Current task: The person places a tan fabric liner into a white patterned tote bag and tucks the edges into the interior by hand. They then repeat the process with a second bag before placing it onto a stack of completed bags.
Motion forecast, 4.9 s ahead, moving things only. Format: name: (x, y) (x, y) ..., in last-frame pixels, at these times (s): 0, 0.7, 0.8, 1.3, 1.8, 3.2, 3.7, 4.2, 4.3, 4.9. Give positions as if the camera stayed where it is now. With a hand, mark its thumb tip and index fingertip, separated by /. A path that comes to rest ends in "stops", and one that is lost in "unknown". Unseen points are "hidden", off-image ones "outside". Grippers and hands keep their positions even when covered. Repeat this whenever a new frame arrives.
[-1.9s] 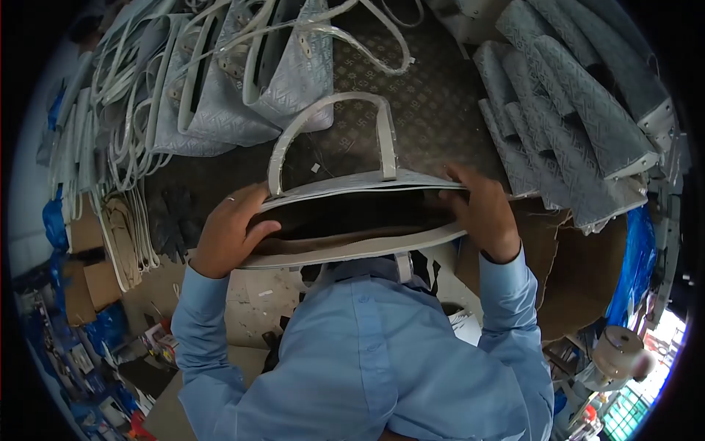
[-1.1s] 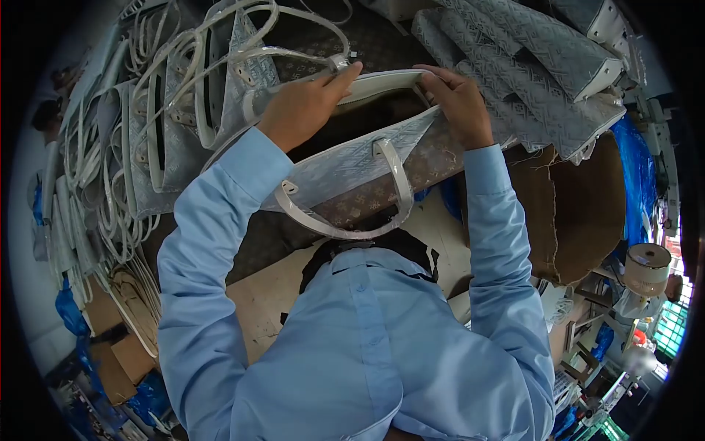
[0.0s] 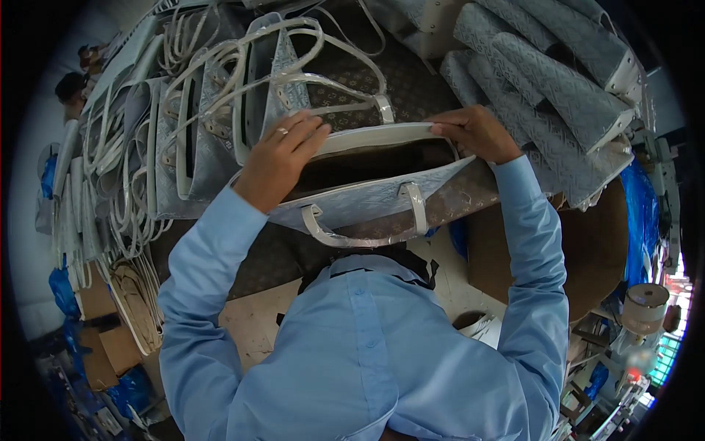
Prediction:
white patterned tote bag: (358, 179) (367, 180) (367, 175) (367, 180) (351, 184) (387, 183) (403, 187) (417, 182) (423, 186) (389, 183)
left hand: (311, 149)/(324, 128) (320, 170)/(306, 168) (320, 156)/(301, 158) (307, 164)/(294, 166) (262, 170)/(281, 165) (306, 220)/(289, 199) (301, 223)/(290, 201) (472, 138)/(459, 130) (478, 139)/(461, 136) (279, 194)/(269, 175)
right hand: (433, 127)/(426, 122) (414, 134)/(429, 129) (411, 128)/(424, 119) (390, 135)/(360, 110) (348, 154)/(344, 127) (466, 175)/(468, 135) (493, 144)/(477, 144) (518, 120)/(484, 127) (514, 120)/(480, 129) (495, 116)/(473, 125)

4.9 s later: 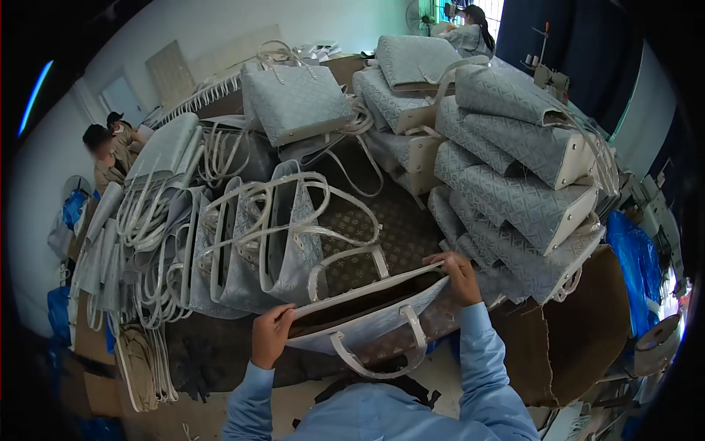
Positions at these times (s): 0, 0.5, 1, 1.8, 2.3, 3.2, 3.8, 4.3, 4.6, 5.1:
white patterned tote bag: (369, 311) (372, 318) (356, 342) (413, 336) (397, 340) (371, 330) (398, 343) (462, 217) outside (423, 77)
left hand: (290, 313)/(284, 298) (281, 331)/(289, 319) (265, 333)/(270, 336) (293, 348)/(285, 331) (275, 342)/(279, 323) (256, 307)/(283, 310) (342, 334)/(346, 329) (302, 254)/(278, 223) outside (396, 55)/(391, 62)
right hand: (450, 253)/(435, 261) (457, 288)/(452, 296) (445, 338)/(464, 318) (462, 329)/(465, 330) (458, 326)/(449, 322) (443, 317)/(441, 298) (454, 351)/(444, 352) (584, 221)/(562, 184) (409, 281)/(413, 273) (420, 265)/(424, 259)

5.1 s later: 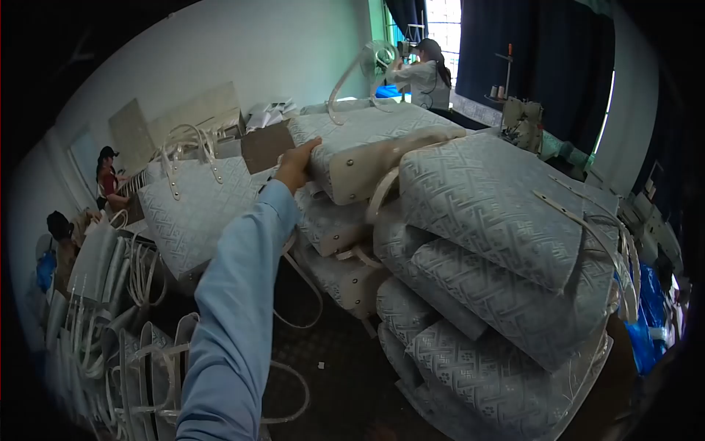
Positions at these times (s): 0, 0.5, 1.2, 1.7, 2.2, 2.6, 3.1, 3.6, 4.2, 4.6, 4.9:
white patterned tote bag: (369, 143) (342, 116) stops
white patterned tote bag: (189, 358) (189, 358) (224, 388) outside outside outside outside (337, 440) outside outside outside
left hand: (314, 134)/(314, 143) (190, 299)/(187, 270) outside/(180, 437) outside outside/(217, 440) (233, 409)/(241, 406) (238, 412)/(241, 409) outside outside outside unknown
right hand: (374, 404)/(378, 396) (360, 435)/(364, 428) (212, 430)/(217, 427) outside outside outside outside outside outside outside outside

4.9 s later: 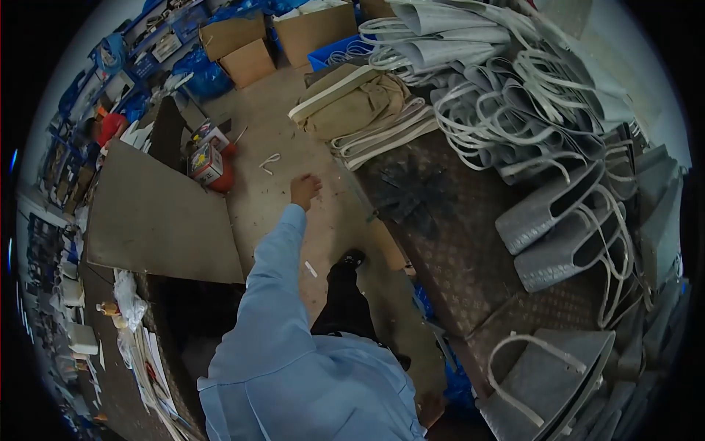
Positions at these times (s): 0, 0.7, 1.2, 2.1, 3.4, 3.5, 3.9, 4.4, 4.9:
white patterned tote bag: (551, 386) (551, 386) (551, 386) (551, 386) (551, 386) (546, 390) (524, 408) (523, 402) (517, 408)
tan fabric liner: (358, 105) (353, 95) (363, 106) (476, 243) outside outside (602, 387) (568, 399) (563, 389)
left hand: (315, 174)/(316, 175) (296, 92)/(300, 95) (306, 105)/(296, 105) (357, 101)/(353, 95) outside (636, 368)/(633, 381) (574, 392)/(589, 377) (576, 377)/(585, 366) (572, 377)/(577, 374)
right hand: (439, 393)/(437, 389) (305, 104)/(322, 90) (339, 83)/(344, 90) (533, 255)/(536, 252) outside unknown

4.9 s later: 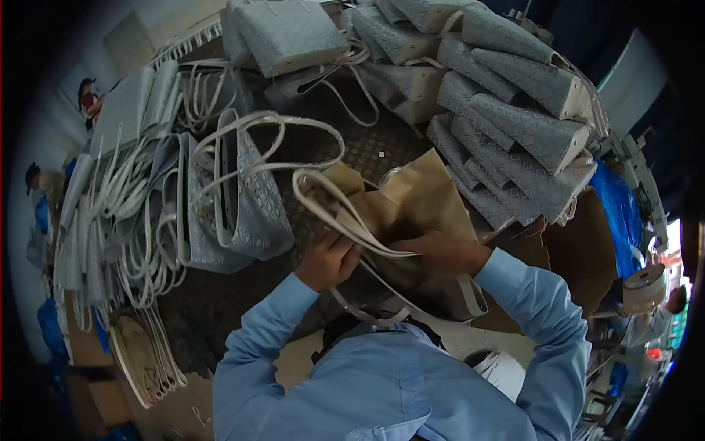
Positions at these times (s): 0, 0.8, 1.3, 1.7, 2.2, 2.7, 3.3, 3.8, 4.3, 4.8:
white patterned tote bag: (402, 289) (399, 259) (378, 253) (390, 264) (386, 257) (387, 259) (390, 260) (365, 244) (355, 237) (390, 255)
tan fabric liner: (397, 220) (373, 232) (338, 217) (339, 210) (345, 229) (348, 234) (355, 233) (368, 257) (367, 255) (360, 252)
left hand: (355, 247)/(355, 236) (399, 207)/(366, 205) (329, 223)/(306, 195) (338, 234)/(315, 195) (331, 236)/(317, 203) (340, 245)/(326, 203) (345, 242)/(330, 208) (350, 263)/(326, 236) (342, 253)/(323, 229) (332, 244)/(328, 237)
right hand: (412, 272)/(389, 254) (430, 262)/(414, 252) (362, 251)/(338, 210) (347, 224)/(346, 202) (366, 242)/(369, 231) (376, 235)/(373, 230) (384, 237)/(376, 230) (391, 258)/(373, 243) (388, 255)/(372, 239) (389, 255)/(381, 242)

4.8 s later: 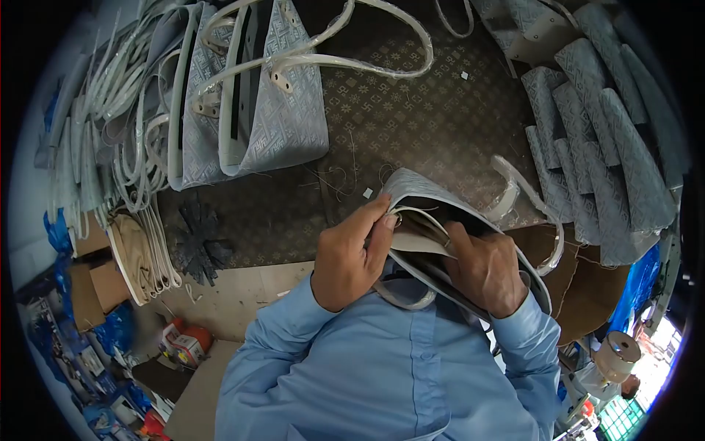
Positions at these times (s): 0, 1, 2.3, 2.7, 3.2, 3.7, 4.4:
white patterned tote bag: (454, 243) (476, 242) (491, 189) (483, 180) (473, 207) (466, 210) (450, 224)
tan fabric liner: (424, 243) (452, 237) (488, 186) (471, 177) (522, 200) (480, 214) (433, 240)
left hand: (391, 222)/(387, 205) (385, 202)/(376, 195) (416, 272)/(413, 259) (369, 278)/(374, 262) (510, 199)/(530, 191) (483, 222)/(473, 212) (461, 249)/(472, 238)
right hand: (455, 251)/(455, 236) (437, 201)/(445, 194) (496, 192)/(505, 207) (484, 231)/(506, 205) (511, 254)/(528, 246) (525, 229)/(534, 201) (499, 263)/(511, 252)

